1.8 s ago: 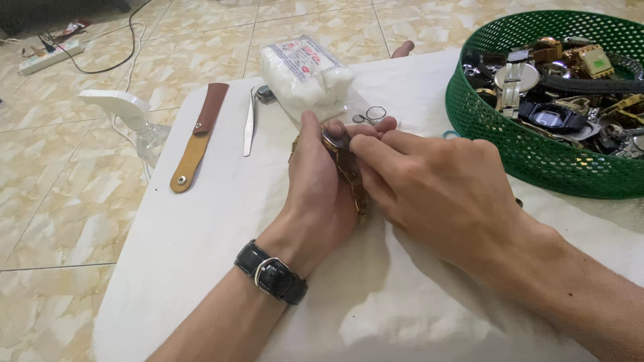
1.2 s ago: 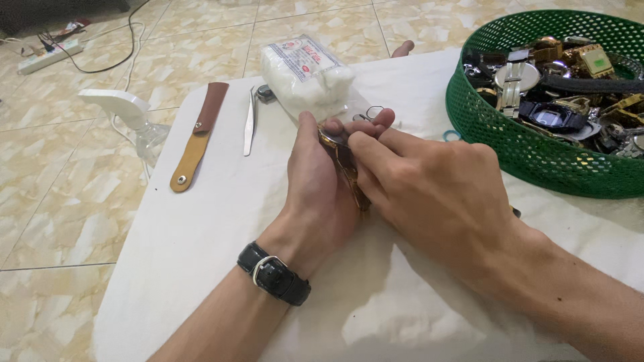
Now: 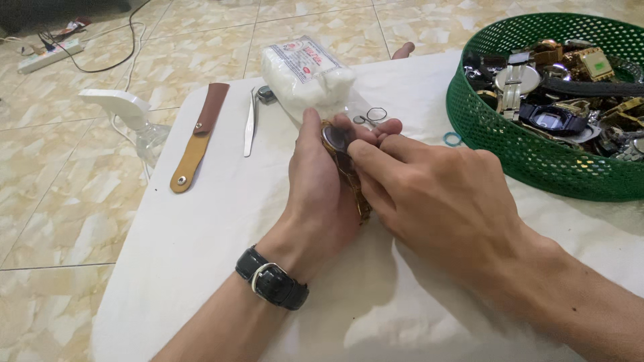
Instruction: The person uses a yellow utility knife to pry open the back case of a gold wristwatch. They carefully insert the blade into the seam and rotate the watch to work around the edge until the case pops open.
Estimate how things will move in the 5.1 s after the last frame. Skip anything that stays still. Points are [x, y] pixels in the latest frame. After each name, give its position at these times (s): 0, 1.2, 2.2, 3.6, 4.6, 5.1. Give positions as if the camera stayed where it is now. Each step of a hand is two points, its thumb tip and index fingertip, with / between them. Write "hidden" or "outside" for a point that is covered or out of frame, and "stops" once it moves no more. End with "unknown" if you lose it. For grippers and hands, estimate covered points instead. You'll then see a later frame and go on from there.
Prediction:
gold wristwatch: [339, 147] [341, 155] [338, 154] [330, 153] [328, 153] [338, 161]
yellow utility knife: hidden hidden [518, 221] hidden [498, 228] hidden
left hand: [311, 106]/[362, 138] [330, 127]/[351, 144] [327, 129]/[344, 144] [325, 139]/[338, 146] [321, 138]/[336, 149] [327, 131]/[341, 145]
right hand: [363, 160]/[371, 167] [365, 172]/[379, 179] [382, 179]/[364, 169] [374, 184]/[371, 185] [374, 188]/[359, 177] [374, 177]/[385, 185]

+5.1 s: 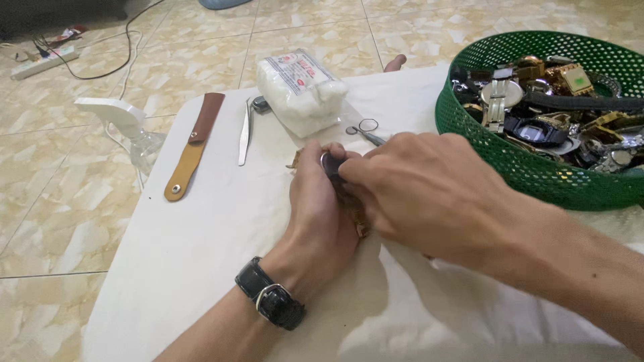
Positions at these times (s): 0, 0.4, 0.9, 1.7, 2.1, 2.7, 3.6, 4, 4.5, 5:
gold wristwatch: [333, 171] [342, 170] [340, 166] [339, 170] [329, 165] [332, 167] [334, 156] [332, 159] [333, 156] [350, 161]
yellow utility knife: hidden hidden hidden hidden [485, 248] [500, 245] [343, 166] [341, 166] [345, 166] [453, 240]
left hand: [322, 142]/[336, 156] [325, 137]/[349, 155] [315, 134]/[368, 149] [321, 140]/[342, 162] [328, 147]/[338, 165] [315, 139]/[349, 166] [300, 122]/[344, 147] [305, 122]/[356, 136] [308, 120]/[340, 139] [318, 123]/[350, 128]
right hand: [368, 187]/[379, 195] [368, 188]/[374, 192] [363, 181]/[373, 189] [368, 194]/[375, 194] [371, 194]/[357, 185] [375, 202]/[360, 187] [350, 173]/[363, 184] [353, 176]/[367, 191] [358, 177]/[364, 188] [367, 157]/[388, 199]

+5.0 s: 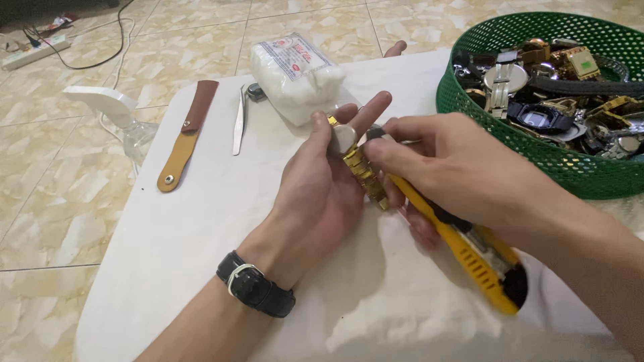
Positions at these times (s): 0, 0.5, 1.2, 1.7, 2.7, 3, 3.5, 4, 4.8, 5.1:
gold wristwatch: [348, 149] [366, 134] [371, 127] [374, 130] [373, 132] [377, 137] [378, 139] [378, 143] [371, 139] [371, 138]
yellow utility knife: [455, 229] [465, 209] [447, 137] [443, 138] [456, 159] [484, 198] [498, 197] [496, 200] [423, 144] [516, 203]
left hand: [314, 109]/[349, 114] [370, 126]/[369, 115] [370, 125]/[375, 107] [371, 127]/[380, 113] [371, 128]/[379, 117] [378, 133]/[387, 123] [384, 132]/[397, 123] [383, 134]/[397, 125] [374, 132]/[384, 119] [375, 132]/[391, 123]
right hand: [366, 145]/[387, 188] [371, 130]/[396, 159] [408, 125]/[402, 150] [409, 131]/[404, 151] [412, 133]/[419, 171] [407, 137]/[405, 167] [397, 145]/[435, 179] [395, 147]/[429, 183] [396, 135]/[416, 170] [395, 138]/[433, 169]

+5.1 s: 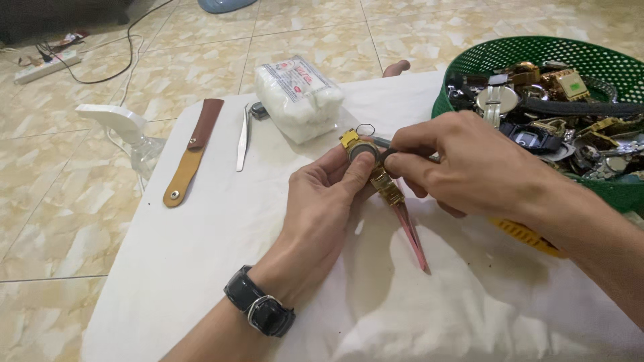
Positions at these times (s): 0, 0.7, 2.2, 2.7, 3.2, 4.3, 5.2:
gold wristwatch: [367, 159] [366, 159] [379, 160] [386, 168] [378, 162] [370, 157] [370, 158]
yellow utility knife: [503, 223] [507, 224] [501, 206] [464, 160] [456, 156] [440, 155] [395, 145]
left hand: [370, 154]/[385, 145] [371, 155]/[382, 144] [383, 159]/[380, 139] [390, 166]/[389, 150] [380, 160]/[379, 139] [374, 155]/[368, 135] [375, 155]/[368, 138]
right hand: [390, 159]/[425, 190] [389, 157]/[424, 187] [412, 156]/[425, 197] [421, 157]/[433, 184] [407, 156]/[444, 190] [407, 149]/[413, 167] [407, 147]/[405, 164]

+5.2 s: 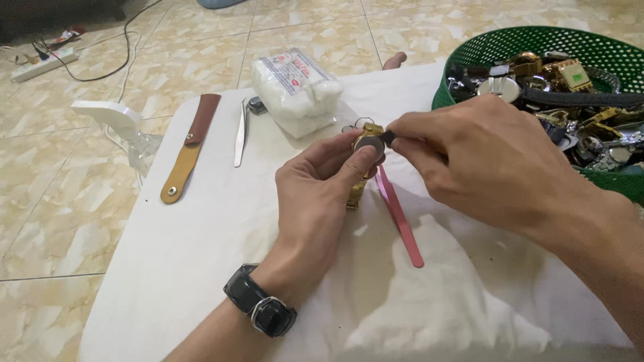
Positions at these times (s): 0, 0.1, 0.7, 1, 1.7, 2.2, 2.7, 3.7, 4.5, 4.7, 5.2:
gold wristwatch: [368, 151] [368, 151] [369, 156] [370, 157] [372, 160] [374, 157] [357, 152] [366, 144] [343, 168] [346, 166] [360, 169]
yellow utility knife: [394, 138] [394, 139] [442, 141] [447, 142] [491, 177] [490, 178] [423, 157] [436, 166] [513, 245] [524, 260] [419, 177]
left hand: [374, 148]/[367, 131] [373, 148]/[368, 130] [374, 150]/[372, 134] [375, 151]/[375, 135] [377, 156]/[378, 136] [378, 151]/[379, 132] [355, 138]/[366, 123] [356, 140]/[368, 126] [342, 136]/[354, 144] [334, 131]/[374, 130] [359, 150]/[366, 151]
right hand: [406, 140]/[405, 157] [406, 141]/[402, 158] [401, 145]/[422, 177] [399, 145]/[397, 176] [405, 151]/[415, 184] [406, 149]/[429, 184] [389, 149]/[369, 143] [404, 153]/[377, 117] [380, 165]/[347, 143] [377, 176]/[346, 147] [378, 187]/[365, 174]

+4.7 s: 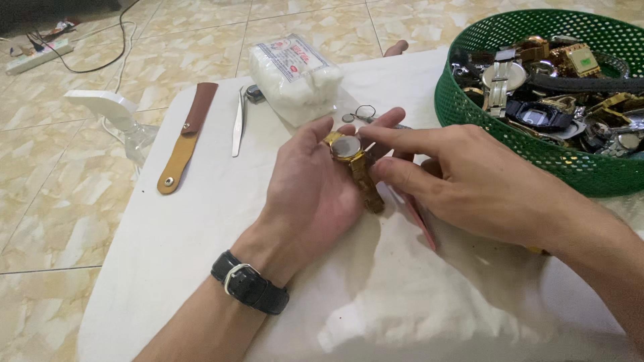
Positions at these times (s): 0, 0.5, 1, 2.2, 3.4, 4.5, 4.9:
gold wristwatch: [349, 154] [364, 156] [331, 160] [343, 166] [338, 167] [332, 162] [334, 160]
yellow utility knife: [533, 248] [424, 165] [402, 190] [423, 181] [490, 260] [387, 188] [404, 193]
left hand: [336, 118]/[378, 116] [363, 136]/[370, 137] [324, 116]/[395, 115] [323, 119]/[342, 153] [339, 135]/[337, 151] [331, 139]/[333, 145] [329, 129]/[334, 142]
right hand: [381, 163]/[349, 134] [382, 175]/[368, 163] [351, 200]/[317, 134] [373, 179]/[339, 165] [359, 176]/[331, 168] [346, 173]/[319, 158] [353, 168]/[326, 147]

